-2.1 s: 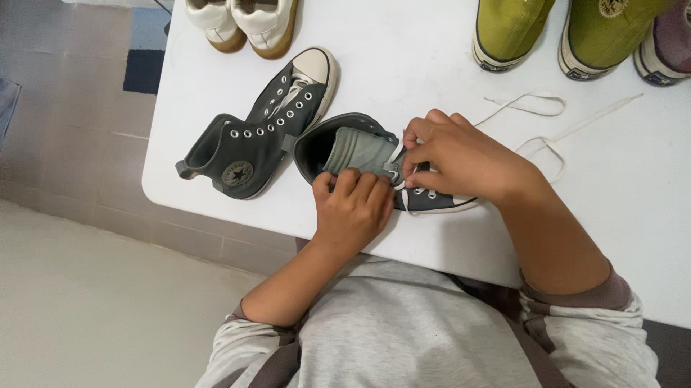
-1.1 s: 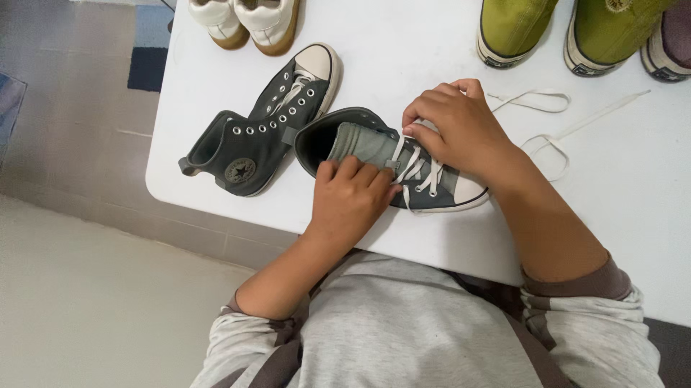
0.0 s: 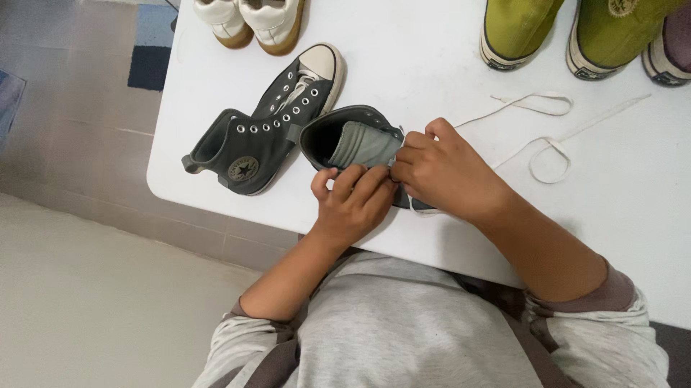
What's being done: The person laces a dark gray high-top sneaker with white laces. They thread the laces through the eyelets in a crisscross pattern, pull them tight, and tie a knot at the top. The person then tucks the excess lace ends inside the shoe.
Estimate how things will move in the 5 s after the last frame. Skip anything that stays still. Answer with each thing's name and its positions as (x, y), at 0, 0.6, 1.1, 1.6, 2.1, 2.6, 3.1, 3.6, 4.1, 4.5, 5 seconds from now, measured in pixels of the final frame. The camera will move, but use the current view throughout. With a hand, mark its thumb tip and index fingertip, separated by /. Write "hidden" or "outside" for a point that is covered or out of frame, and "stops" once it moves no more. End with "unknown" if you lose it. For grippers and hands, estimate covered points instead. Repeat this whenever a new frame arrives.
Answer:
dark gray high-top sneaker: (387, 158) (390, 157) (392, 157) (386, 157) (384, 164) (382, 165) (383, 163) (384, 162) (384, 161) (382, 159) (372, 163)
white shoelace: (410, 198) (406, 175) (419, 157) (403, 182) (404, 189) (403, 187) (400, 180) (407, 194) (404, 183) (404, 180) (404, 198)
left hand: (390, 178)/(385, 181) (393, 178)/(388, 173) (396, 172)/(389, 164) (390, 179)/(383, 177) (385, 188)/(378, 196) (388, 194)/(378, 199) (380, 188)/(382, 183) (398, 184)/(394, 185) (376, 182)/(382, 178) (377, 194)/(382, 186) (378, 187)/(381, 182)
right hand: (404, 183)/(407, 175) (420, 187)/(415, 184) (444, 135)/(432, 133) (401, 173)/(397, 169) (400, 175)/(393, 176) (401, 174)/(394, 175) (411, 197)/(406, 177) (405, 188)/(409, 178) (406, 173)/(405, 166) (405, 160)/(397, 160) (399, 176)/(401, 178)

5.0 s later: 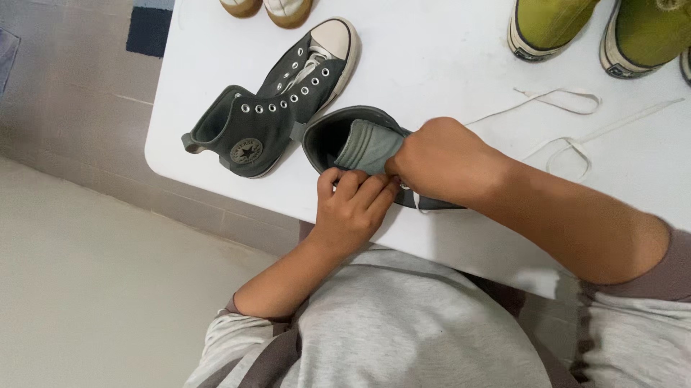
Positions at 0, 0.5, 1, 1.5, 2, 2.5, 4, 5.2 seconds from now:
dark gray high-top sneaker: (383, 160) (383, 159) (394, 161) (394, 161) (393, 168) (418, 182) (419, 168) (419, 167)
white shoelace: (415, 197) (415, 189) (413, 183) (414, 183) (414, 161) (441, 147) (450, 139) (441, 148)
left hand: (389, 186)/(393, 181) (390, 188)/(395, 181) (392, 190)/(395, 183) (391, 190)/(397, 179) (386, 200)/(385, 196) (411, 178)/(416, 175) (410, 162)/(418, 157) (401, 153)/(405, 148)
right hand: (411, 174)/(412, 176) (406, 174)/(412, 174) (417, 168)/(416, 171) (422, 176)/(411, 168) (416, 191)/(424, 186) (447, 177)/(444, 169) (429, 181)/(435, 165) (426, 190)/(437, 174)

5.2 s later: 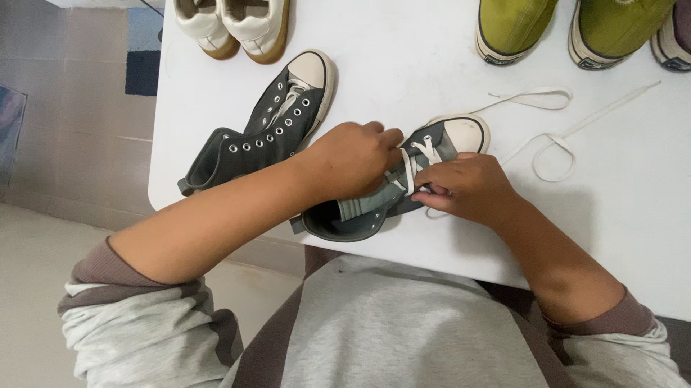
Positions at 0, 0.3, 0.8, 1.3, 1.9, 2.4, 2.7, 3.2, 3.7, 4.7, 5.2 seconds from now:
dark gray high-top sneaker: (397, 181) (396, 187) (381, 186) (385, 185) (394, 195) (397, 188) (395, 189) (397, 189) (393, 186) (371, 189) (367, 200)
white shoelace: (416, 161) (413, 163) (409, 148) (405, 141) (413, 139) (416, 143) (416, 148) (419, 145) (410, 155) (376, 167) (387, 165)
left hand: (378, 170)/(382, 164) (385, 175)/(381, 172) (383, 169)/(376, 166) (381, 165)/(384, 168) (394, 172)/(393, 163) (390, 177)/(392, 175) (392, 183)/(391, 181) (395, 187)/(396, 183) (377, 187)/(391, 178) (353, 159)/(359, 148) (341, 128)/(333, 73)
right hand: (408, 203)/(416, 186) (412, 204)/(415, 188) (389, 191)/(394, 192) (400, 185)/(409, 186) (403, 192)/(419, 183) (406, 189)/(412, 186) (409, 191)/(416, 193) (407, 197)/(412, 196) (428, 185)/(423, 171) (383, 188)/(378, 162) (388, 79)/(358, 88)

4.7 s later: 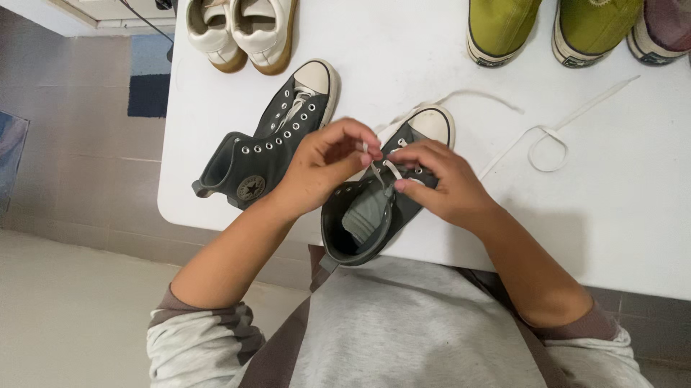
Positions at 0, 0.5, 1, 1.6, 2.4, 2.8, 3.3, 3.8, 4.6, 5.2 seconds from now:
dark gray high-top sneaker: (387, 185) (384, 194) (397, 183) (393, 185) (395, 184) (393, 185) (393, 186) (396, 188) (399, 184) (404, 185)
white shoelace: (390, 165) (402, 162) (404, 163) (405, 165) (415, 161) (411, 154) (411, 151) (411, 151) (364, 178) (406, 168)
left hand: (368, 157)/(375, 146) (359, 126)/(351, 75) (366, 179)/(367, 176) (365, 182)/(366, 174) (359, 181)/(372, 163) (356, 180)/(371, 166) (357, 181)/(371, 165) (373, 180)/(380, 176) (156, 224)/(141, 212) (331, 164)/(331, 173)
right hand: (396, 185)/(390, 161) (400, 81)/(371, 90) unknown

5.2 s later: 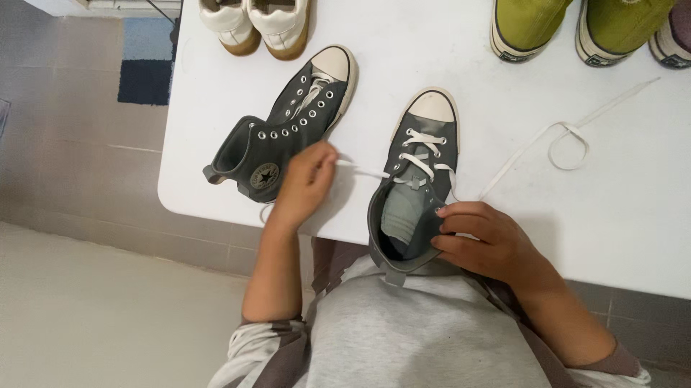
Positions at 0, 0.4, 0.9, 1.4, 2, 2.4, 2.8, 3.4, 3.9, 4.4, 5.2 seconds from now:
dark gray high-top sneaker: (413, 181) (419, 180) (417, 182) (415, 183) (430, 177) stops
white shoelace: (415, 164) (421, 162) (419, 163) (416, 164) (421, 159) (426, 156) (438, 156) (529, 97) (533, 97) (471, 62) (414, 147)
left hand: (337, 157)/(337, 166) (363, 186)/(371, 162) (382, 180)/(387, 176) (376, 181)/(370, 196) (343, 177)/(347, 189) (384, 150)/(384, 136) (486, 133)/(483, 139) (445, 116)/(450, 130) (567, 53)/outside (329, 68)/(323, 21) (424, 108)/(419, 102)
right hand: (437, 249)/(438, 242) (433, 262)/(439, 240) (430, 262)/(439, 242) (431, 261)/(437, 243) (456, 179)/(464, 164) (462, 179)/(461, 163) (503, 127)/(503, 115) (674, 65)/(675, 57) (601, 41)/(605, 8) (643, 54)/(618, 59) (431, 114)/(419, 81)

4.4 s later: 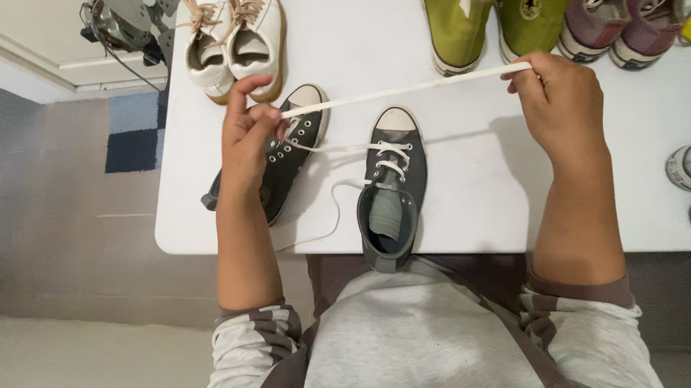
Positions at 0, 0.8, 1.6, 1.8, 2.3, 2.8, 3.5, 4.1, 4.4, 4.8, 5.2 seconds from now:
white shoelace: (394, 93) (364, 167) (371, 147) (372, 150) (373, 149) (376, 147) (386, 150) (385, 160) stops
left hand: (280, 111)/(270, 76) (368, 134)/(363, 131) (362, 169)/(365, 166) (363, 168)/(364, 166) (364, 174)/(364, 170) (366, 171)/(369, 162) (378, 186)/(377, 184) (370, 188)/(365, 187) (371, 191)/(375, 187) (375, 194)/(373, 191) (374, 191)/(376, 178)
right hand: (522, 71)/(509, 77) (375, 139)/(355, 113) (383, 177)/(386, 165) (381, 177)/(390, 168) (379, 179)/(386, 171) (379, 186)/(384, 181) (399, 206)/(399, 206) (403, 208)/(409, 205) (401, 210)/(411, 207) (398, 196)/(393, 195) (408, 196)/(412, 200)

